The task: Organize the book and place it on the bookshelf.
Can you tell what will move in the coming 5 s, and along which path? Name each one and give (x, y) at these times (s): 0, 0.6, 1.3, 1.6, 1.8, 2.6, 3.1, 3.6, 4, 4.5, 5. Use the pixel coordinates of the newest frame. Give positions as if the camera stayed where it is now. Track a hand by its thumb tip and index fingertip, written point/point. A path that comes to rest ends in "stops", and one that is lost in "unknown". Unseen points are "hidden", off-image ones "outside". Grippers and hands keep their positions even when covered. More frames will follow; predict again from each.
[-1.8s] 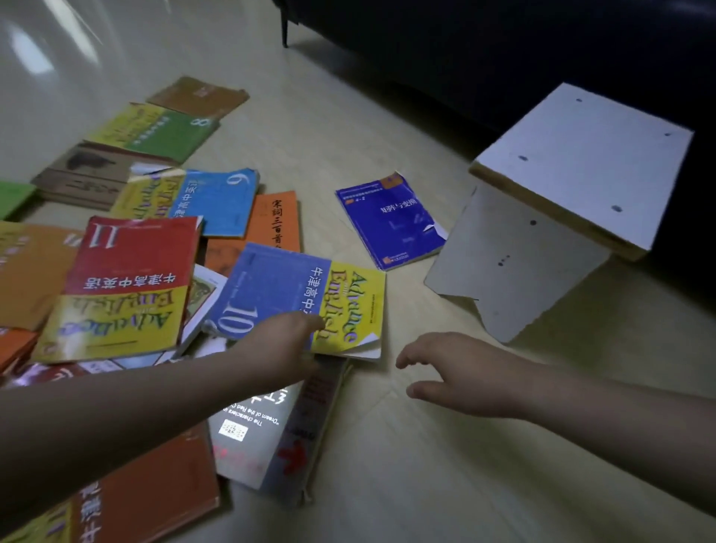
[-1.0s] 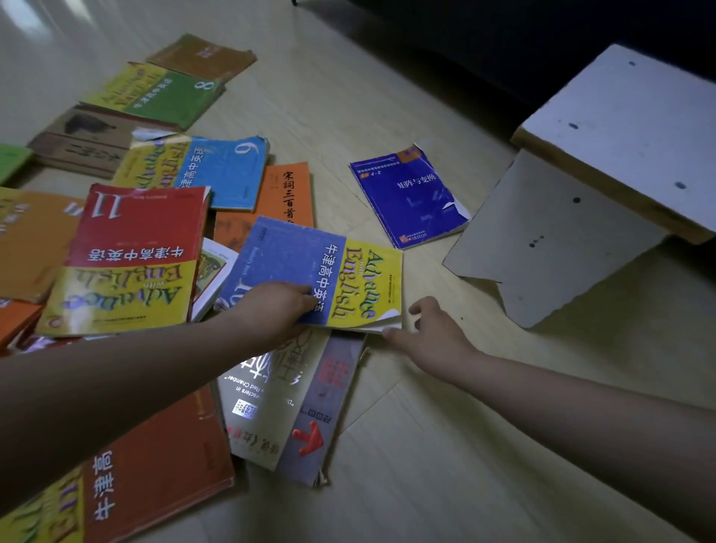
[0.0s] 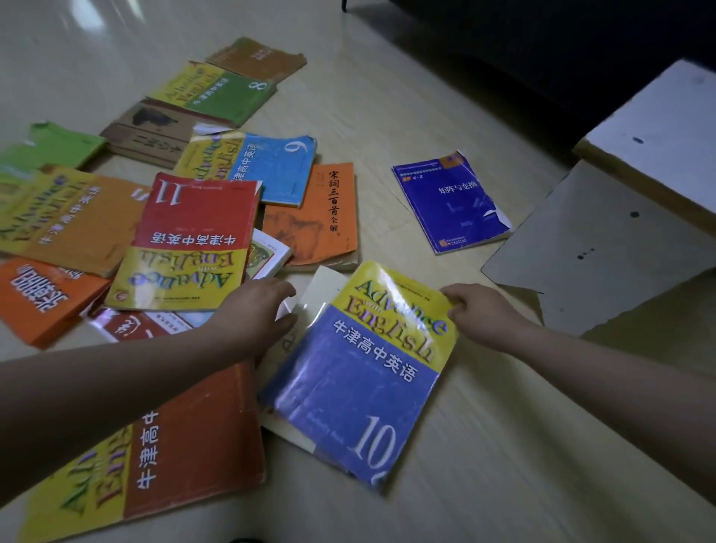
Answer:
blue and yellow English textbook 10: (364, 369) (327, 350) (336, 350) (358, 393) stops
red and yellow English textbook 11: (190, 241) (188, 239) (234, 245) (314, 261) (360, 285) (381, 287) (391, 303) (371, 312) (377, 312) stops
brown-red and yellow English textbook 6: (145, 453) (145, 453) (145, 453) (145, 453) (145, 453) (145, 453) (145, 453) (139, 447) (150, 397) (165, 353) (214, 302)
left hand: (296, 310)/(294, 286) (266, 296)/(245, 275) (291, 272)/(289, 269) (342, 324)/(356, 298) (346, 360)/(385, 331) (321, 333)/(363, 317) (300, 323)/(303, 280) (238, 353)/(238, 347) (249, 316)/(242, 324) (256, 287)/(247, 302) (291, 236)/(283, 241)
right hand: (452, 312)/(432, 303) (423, 296)/(408, 287) (421, 297)/(424, 264) (448, 296)/(450, 254) (451, 311)/(445, 254) (460, 325)/(452, 324) (374, 371)/(387, 382) (356, 365)/(348, 354) (379, 365)/(373, 352) (377, 374)/(368, 348) (378, 375)/(367, 347)

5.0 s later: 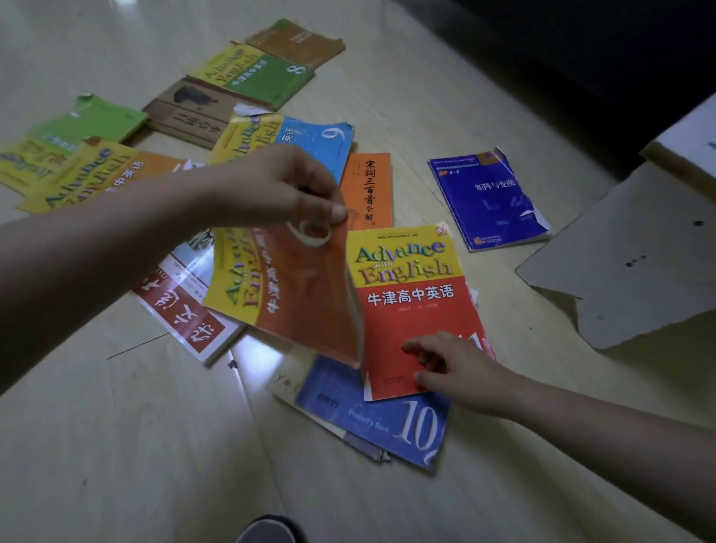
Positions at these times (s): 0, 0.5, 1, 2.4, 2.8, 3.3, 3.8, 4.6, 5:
blue and yellow English textbook 10: (369, 412) (369, 412) (369, 412) (366, 435) (405, 464) hidden hidden hidden hidden
red and yellow English textbook 11: (412, 305) (438, 308) (434, 344) (374, 251) (374, 277) (541, 254) hidden hidden hidden
brown-red and yellow English textbook 6: (280, 280) (336, 329) (330, 316) (403, 346) (426, 357) (622, 358) (673, 388) (682, 373) (654, 380)
left hand: (347, 220)/(340, 225) (370, 301)/(363, 302) (314, 333)/(290, 378) (364, 331)/(351, 328) (385, 332)/(366, 346) (521, 357)/(510, 342) (591, 350)/(587, 306) (641, 336)/(587, 287) (593, 368)/(559, 322)
right hand: (411, 367)/(400, 338) (449, 315)/(444, 310) (403, 311)/(406, 292) (437, 362)/(435, 363) (459, 381)/(457, 379) (626, 402)/(655, 387) (709, 412)/(709, 388) outside/(715, 384) (685, 410)/(685, 397)

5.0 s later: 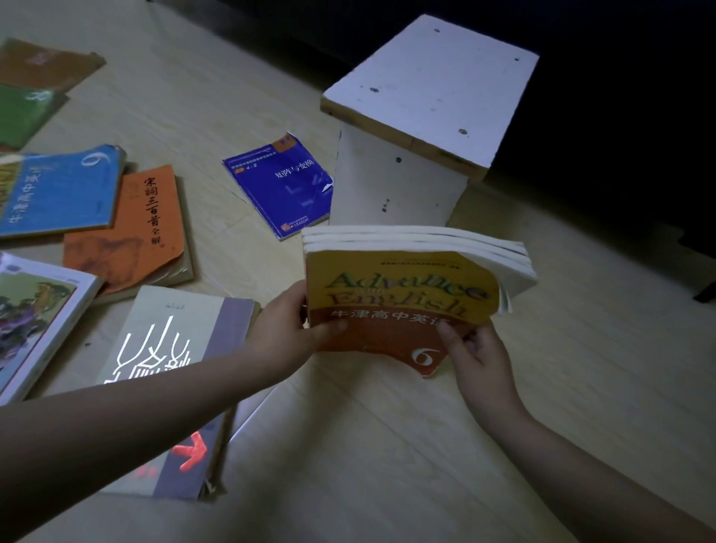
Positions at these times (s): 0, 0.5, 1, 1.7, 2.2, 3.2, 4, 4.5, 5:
brown-red and yellow English textbook 6: (401, 308) (508, 320) outside outside outside outside outside outside outside
left hand: (349, 318)/(336, 284) (430, 338)/(423, 312) outside outside outside outside outside outside outside
right hand: (442, 321)/(443, 309) (529, 333)/(520, 329) outside outside outside outside outside outside outside

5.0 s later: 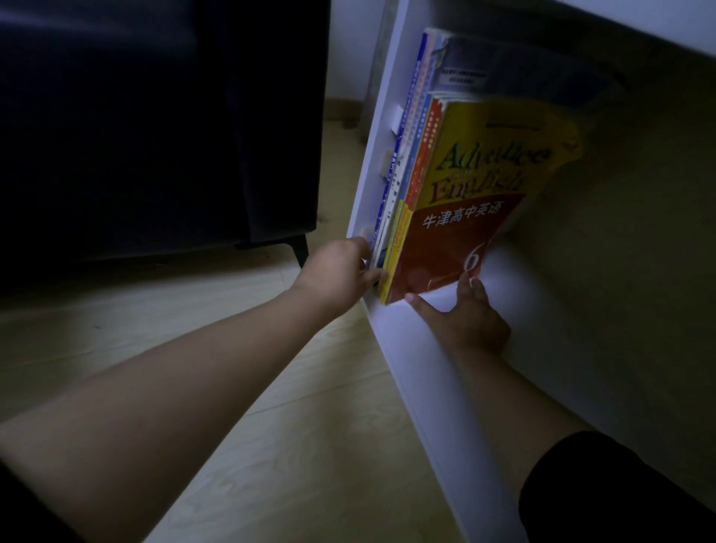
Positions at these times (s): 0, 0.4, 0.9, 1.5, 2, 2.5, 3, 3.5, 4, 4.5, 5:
left hand: (386, 268)/(369, 258) (405, 270)/(375, 237) (408, 266)/(379, 243) (365, 278)/(341, 245) (171, 413)/(159, 347) unknown
right hand: (412, 292)/(467, 267) (412, 291)/(468, 268) (411, 290)/(466, 267) (421, 313)/(454, 298) (282, 354)/(310, 299) unknown

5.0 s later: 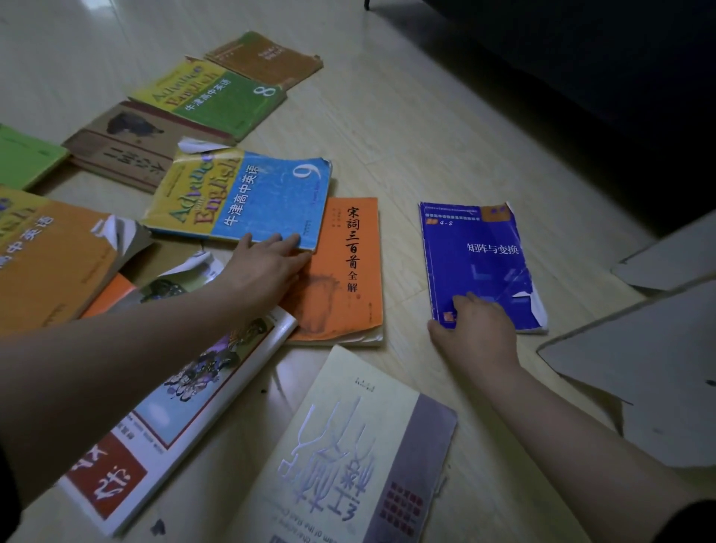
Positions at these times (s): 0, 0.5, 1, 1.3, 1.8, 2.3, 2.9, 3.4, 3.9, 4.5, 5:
light blue and yellow English textbook 9: (241, 197) (237, 194) (265, 212) (332, 254) (395, 327) (371, 349) (375, 369) (368, 359) stops
small dark blue math book: (481, 265) (477, 273) (450, 291) (466, 318) (494, 328) stops
orange and yellow English textbook 5: (54, 260) (54, 260) (54, 260) (54, 260) (54, 260) (54, 260) (54, 260) outside (20, 259) (219, 226) (374, 317)
left hand: (300, 270)/(308, 253) (314, 246)/(309, 230) (346, 251)/(339, 248) (386, 341)/(388, 329) (440, 455)/(433, 438) (366, 491)/(390, 461) (188, 333)/(182, 308) (106, 308)/(70, 299) (86, 286)/(89, 286) (232, 260)/(259, 247) (343, 427)/(382, 416)
right hand: (434, 314)/(455, 316) (427, 322)/(453, 320) (409, 337)/(431, 336) (457, 387)/(459, 347) (486, 432)/(483, 390) (404, 410)/(403, 340) (321, 458)/(335, 368) (274, 411)/(304, 325) (276, 411)/(304, 323) (374, 339)/(378, 328) (438, 326)/(456, 304)

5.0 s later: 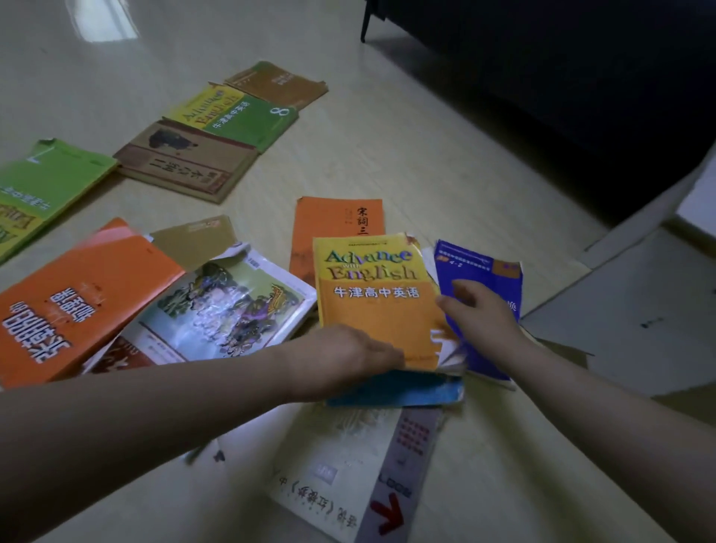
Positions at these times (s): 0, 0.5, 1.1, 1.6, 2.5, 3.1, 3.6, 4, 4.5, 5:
orange and yellow English textbook 5: (380, 302) (393, 329) (416, 300) stops
light green and yellow English textbook 7: (39, 193) (39, 193) (39, 193) (5, 192) (116, 185) (122, 182) (117, 178) (120, 178) (186, 232) (288, 291)
dark green and yellow English textbook 8: (232, 116) (232, 116) (232, 116) (232, 116) (232, 116) (234, 116) (244, 113) (261, 137) (335, 226) (438, 325)
left hand: (369, 367)/(400, 356) (338, 351)/(351, 332) (138, 248)/(145, 238) (102, 204)/(76, 194) (164, 217)/(165, 205) (164, 210)/(163, 199) (159, 200)/(163, 197) (153, 211)/(160, 195) (221, 254)/(233, 254) (326, 335)/(340, 329)
right hand: (439, 292)/(453, 278) (391, 292)/(399, 270) (246, 242)/(250, 223) (207, 215)/(248, 190) (268, 183)/(274, 170) (260, 154)/(266, 141) (274, 135)/(278, 145) (284, 121)/(295, 136) (371, 249)/(386, 269) (437, 376)/(443, 351)

